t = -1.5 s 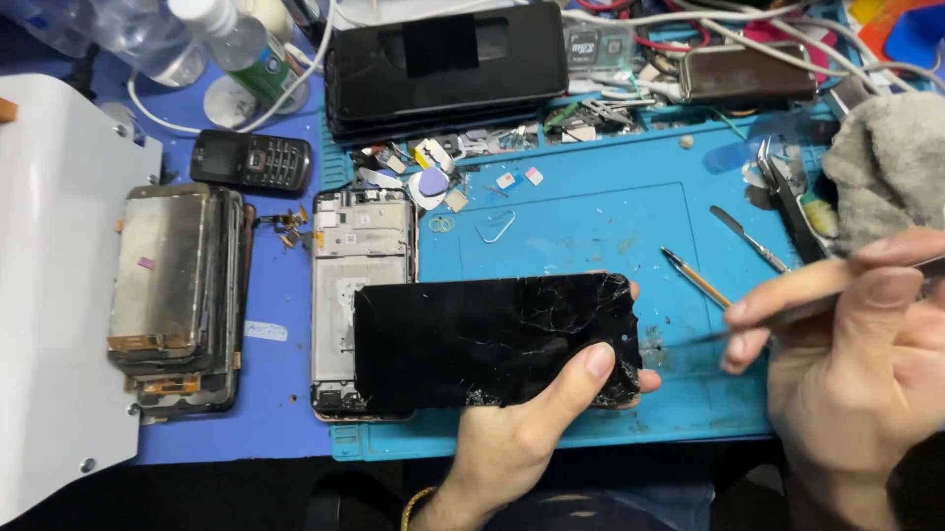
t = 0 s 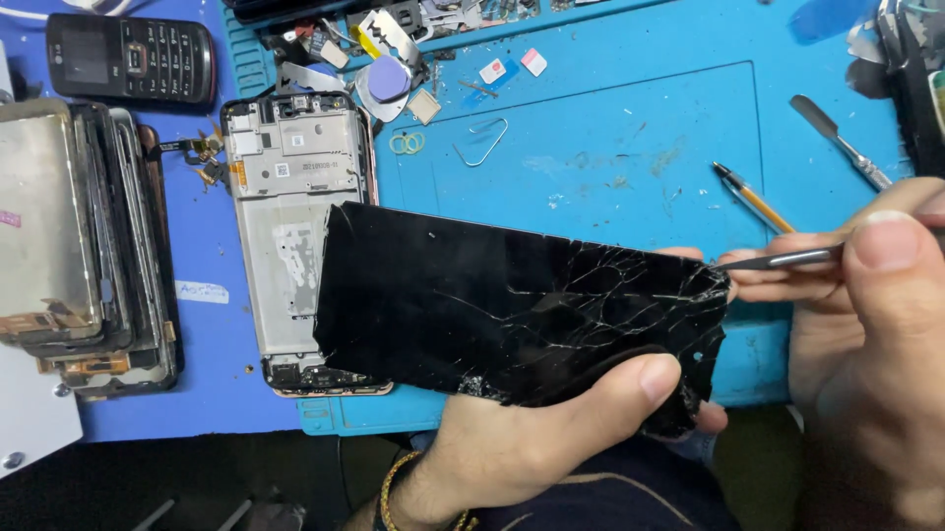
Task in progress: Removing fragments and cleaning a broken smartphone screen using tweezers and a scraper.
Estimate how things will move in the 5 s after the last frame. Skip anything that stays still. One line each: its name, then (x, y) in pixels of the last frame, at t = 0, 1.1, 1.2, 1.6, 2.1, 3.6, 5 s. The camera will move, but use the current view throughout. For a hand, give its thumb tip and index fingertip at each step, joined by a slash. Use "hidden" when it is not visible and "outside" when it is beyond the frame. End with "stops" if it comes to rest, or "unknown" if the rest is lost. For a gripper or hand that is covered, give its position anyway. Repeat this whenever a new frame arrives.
cracked black smartphone screen: (520, 314) (523, 321) (523, 317) (531, 312) (540, 314) (418, 314) (441, 351)
silver metal scalpel scraper: (842, 255) (859, 233) (860, 229) (852, 218) (847, 191) (798, 378) (868, 243)
left hand: (665, 372)/(687, 310) (657, 377)/(679, 294) (655, 375)/(679, 294) (655, 377)/(681, 285) (656, 386)/(688, 300) (513, 311)/(514, 202) (568, 364)/(572, 241)
right hand: (880, 218)/(828, 250) (832, 221)/(867, 187) (829, 221)/(862, 183) (819, 213)/(843, 181) (789, 219)/(817, 198) (707, 302)/(720, 283) (741, 265)/(706, 241)

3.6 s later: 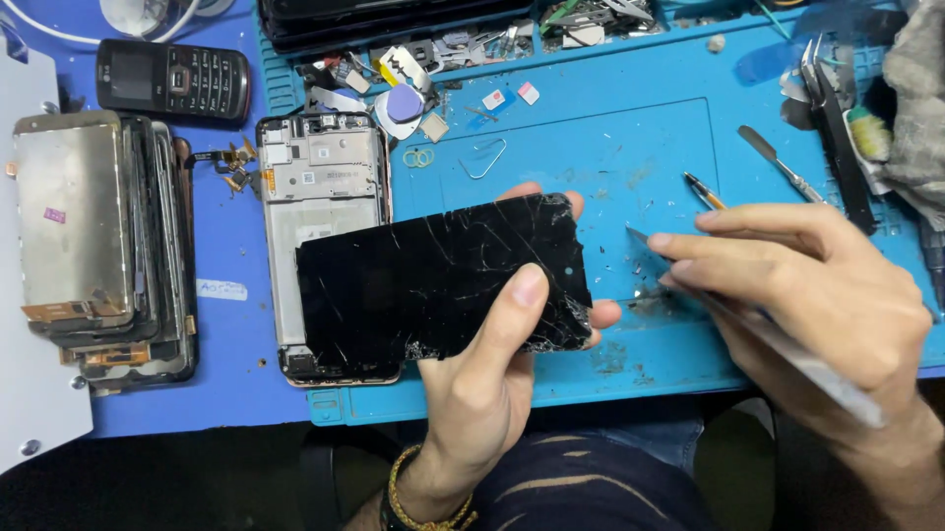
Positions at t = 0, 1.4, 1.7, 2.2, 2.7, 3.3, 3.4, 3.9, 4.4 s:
cracked black smartphone screen: (443, 285) (464, 311) (466, 313) (500, 314) (504, 307) (516, 278) stops
silver metal scalpel scraper: (760, 327) (807, 216) (911, 243) (910, 240) (891, 215) (845, 215) (834, 217) (807, 216) (802, 217)
left hand: (526, 276)/(524, 194) (572, 311)/(573, 220) (575, 311)/(576, 220) (624, 338)/(622, 239) (629, 333)/(625, 228) (636, 308)/(638, 215) stops
right hand: (686, 273)/(694, 252) (711, 239)/(683, 223) (771, 233)/(734, 219) (869, 218)/(883, 214) (819, 206)/(860, 200) (803, 196)/(833, 181) (799, 200)/(824, 180) (793, 196)/(818, 173) (784, 197)/(806, 178)

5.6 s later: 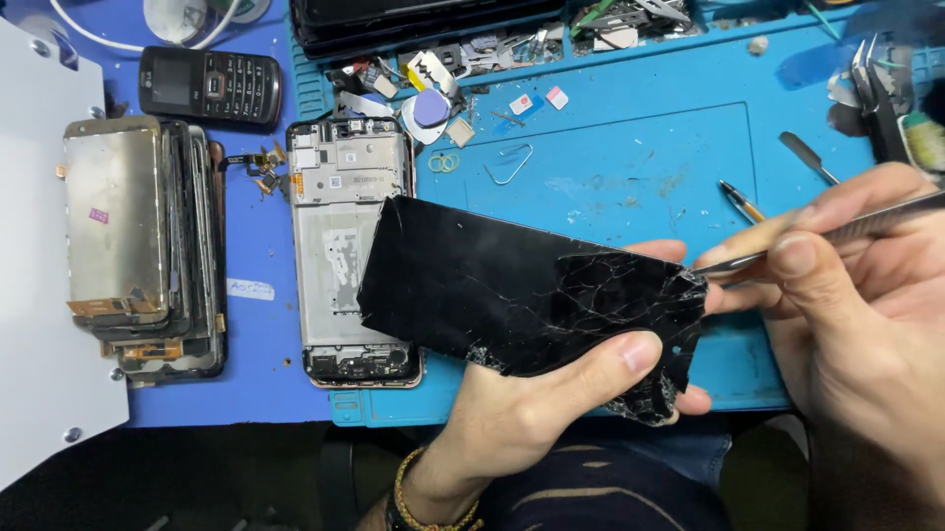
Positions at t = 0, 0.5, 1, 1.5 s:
cracked black smartphone screen: (532, 302) (503, 308) (468, 320) (467, 314)
silver metal scalpel scraper: (842, 235) (908, 228) (693, 388) (734, 380)
left hand: (643, 338)/(669, 254) (617, 334)/(624, 239) (569, 319)/(564, 219) (576, 322)/(579, 219)
right hand: (792, 231)/(805, 207) (837, 227)/(846, 212) (672, 342)/(669, 305) (690, 338)/(681, 300)

